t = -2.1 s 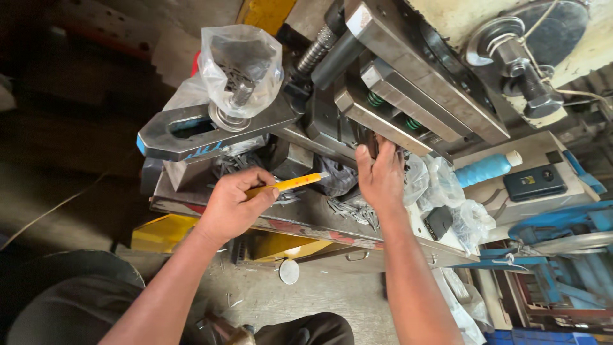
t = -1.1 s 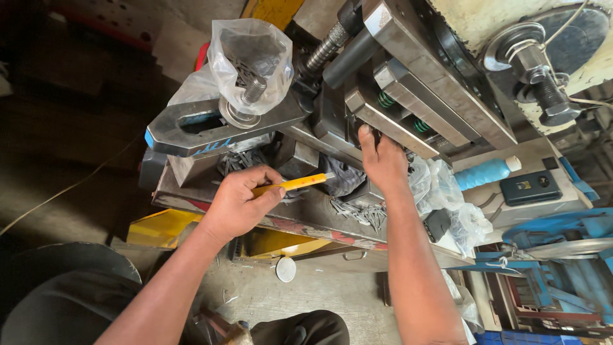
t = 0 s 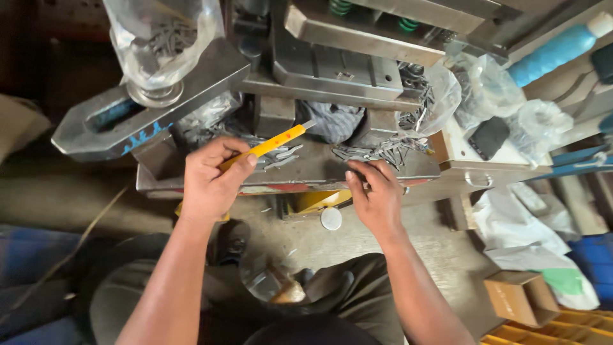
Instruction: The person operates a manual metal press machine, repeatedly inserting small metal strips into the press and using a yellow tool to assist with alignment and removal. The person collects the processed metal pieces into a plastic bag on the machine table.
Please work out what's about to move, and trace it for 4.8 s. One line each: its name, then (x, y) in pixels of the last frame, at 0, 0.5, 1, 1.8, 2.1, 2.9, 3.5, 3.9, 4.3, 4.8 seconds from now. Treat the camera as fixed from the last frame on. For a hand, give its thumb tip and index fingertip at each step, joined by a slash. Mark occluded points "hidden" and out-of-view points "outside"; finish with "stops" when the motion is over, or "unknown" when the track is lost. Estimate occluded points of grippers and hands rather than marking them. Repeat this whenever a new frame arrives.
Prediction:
small metal strip: hidden hidden hidden (356, 177) (363, 130) (350, 71) hidden hidden hidden hidden
left hand: (251, 158)/(248, 155) (249, 158)/(246, 154) (252, 157)/(249, 153) (255, 158)/(252, 155) (256, 156)/(254, 154) (263, 152)/(260, 151) (263, 153)/(262, 150) stops
right hand: (348, 172)/(351, 159) (319, 181)/(334, 162) (313, 188)/(320, 174) (351, 181)/(354, 171) (364, 154)/(364, 145) (346, 130)/(356, 89) (334, 85)/(364, 38) (337, 76)/(363, 35) (339, 73)/(363, 31) (342, 74)/(373, 31)

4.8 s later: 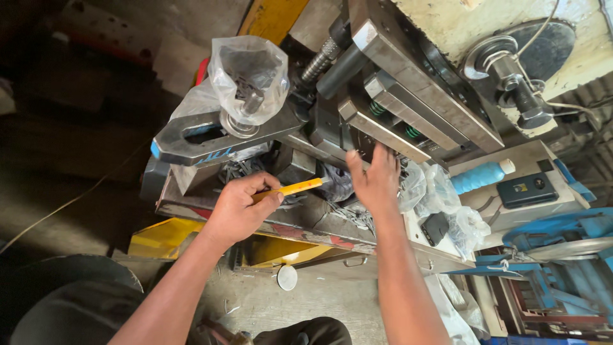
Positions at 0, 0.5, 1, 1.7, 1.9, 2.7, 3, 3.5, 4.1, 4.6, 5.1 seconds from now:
yellow utility knife: (290, 190) (289, 191) (285, 181) (353, 146) (356, 143) (292, 170) (283, 176) (285, 181) stops
left hand: (280, 198)/(280, 198) (278, 199)/(278, 197) (272, 189)/(273, 187) (350, 147)/(347, 143) (353, 147)/(349, 142) (281, 180)/(280, 178) (268, 185)/(267, 184) (274, 191)/(272, 190) (279, 192)/(277, 191) stops
right hand: (351, 154)/(378, 131) (349, 163)/(374, 137) (344, 169)/(381, 142) (343, 164)/(369, 148) (348, 164)/(373, 144) (360, 167)/(366, 150) (367, 165)/(371, 158) (376, 173)/(379, 171) (354, 144)/(373, 127) (360, 141)/(369, 127) (352, 140)/(373, 121)

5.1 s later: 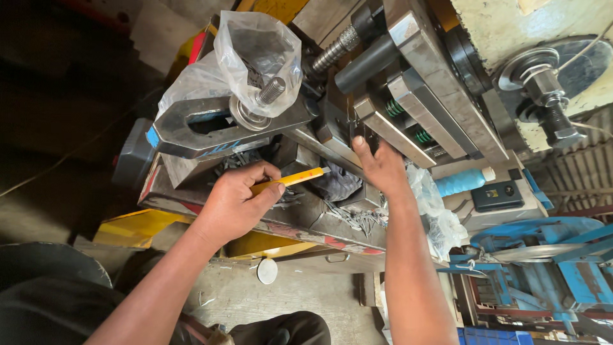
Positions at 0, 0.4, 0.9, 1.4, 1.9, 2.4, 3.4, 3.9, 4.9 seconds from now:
yellow utility knife: (289, 180) (289, 180) (289, 180) (289, 180) (288, 180) (289, 180) (287, 181) (277, 179) (263, 171)
left hand: (282, 188)/(281, 188) (283, 188)/(279, 186) (283, 188)/(280, 186) (280, 189)/(280, 185) (280, 190)/(278, 185) (282, 190)/(279, 185) (280, 190)/(278, 184) (263, 187)/(262, 180) (248, 179)/(246, 173)
right hand: (356, 141)/(376, 122) (358, 141)/(379, 123) (359, 148)/(377, 131) (353, 156)/(385, 138) (357, 157)/(383, 133) (352, 163)/(386, 138) (349, 163)/(383, 137) (351, 175)/(385, 148) (337, 224)/(332, 230)

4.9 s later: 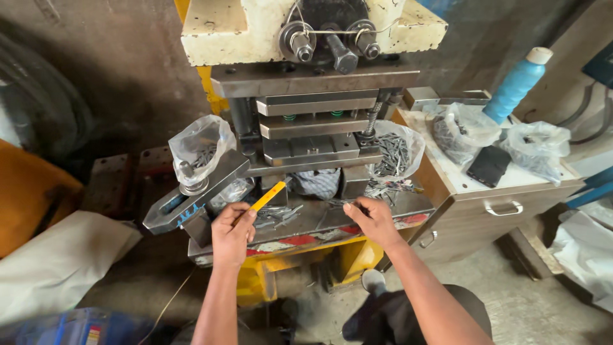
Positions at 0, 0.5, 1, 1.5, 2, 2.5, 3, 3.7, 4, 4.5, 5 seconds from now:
yellow utility knife: (262, 201) (261, 203) (263, 201) (258, 197) (303, 147) (304, 169) (252, 205) (254, 209) (253, 209) (289, 156) (292, 146)
small metal strip: (312, 150) (312, 150) (312, 150) (312, 150) (312, 150) (312, 150) (312, 150) (416, 180) hidden hidden hidden
left hand: (252, 212)/(250, 209) (248, 216)/(247, 212) (251, 214)/(249, 210) (243, 209)/(242, 205) (301, 149)/(299, 150) (293, 185)/(291, 183) (238, 222)/(236, 217) (238, 226)/(236, 221) (238, 225)/(238, 220) (283, 167)/(280, 163) (287, 149)/(285, 149)
right hand: (347, 208)/(352, 215) (344, 211)/(352, 216) (343, 211)/(352, 218) (343, 214)/(349, 216) (346, 215)/(352, 217) (349, 213)/(353, 213) (320, 167)/(332, 132) (408, 164)/(412, 157) (412, 150)/(419, 143) (351, 204)/(354, 195) (351, 209)/(355, 200)

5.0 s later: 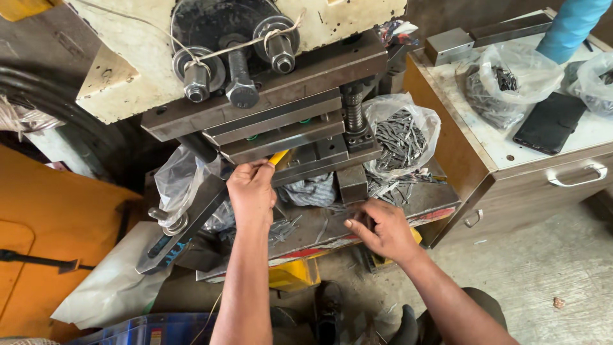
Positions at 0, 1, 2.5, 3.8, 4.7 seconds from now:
yellow utility knife: (275, 159) (256, 214) (259, 218) stops
left hand: (269, 164)/(268, 164) (242, 230)/(240, 229) (253, 231)/(252, 229) (256, 228)/(257, 224) (253, 231)/(252, 231)
right hand: (347, 224)/(352, 211) (300, 195)/(305, 157) (330, 155)/(330, 146) (305, 151)/(321, 120) (298, 160)/(312, 120)

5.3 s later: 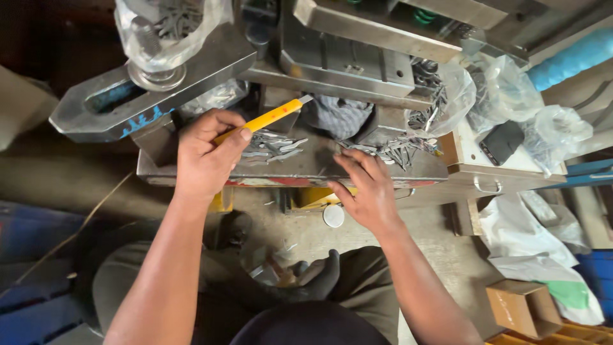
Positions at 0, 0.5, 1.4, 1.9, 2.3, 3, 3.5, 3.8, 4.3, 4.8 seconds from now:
small metal strip: (343, 147) (365, 144) hidden hidden hidden (340, 54) (345, 52) (352, 56) (350, 63) (350, 63)
left hand: (246, 134)/(243, 130) (252, 131)/(251, 126) (262, 129)/(263, 129) (262, 128)/(263, 129) (261, 129)/(261, 129) (262, 129)/(261, 129) (264, 128)/(263, 126) (263, 129)/(263, 128) (262, 128)/(261, 126) (255, 128)/(254, 125)
right hand: (330, 185)/(336, 161) (370, 151)/(374, 142) (348, 59)/(371, 22) (350, 54)/(372, 17) (351, 56)/(382, 26) (336, 81)/(380, 28) (351, 75)/(393, 24) (352, 76)/(397, 20) (351, 86)/(400, 35) (339, 92)/(381, 42)

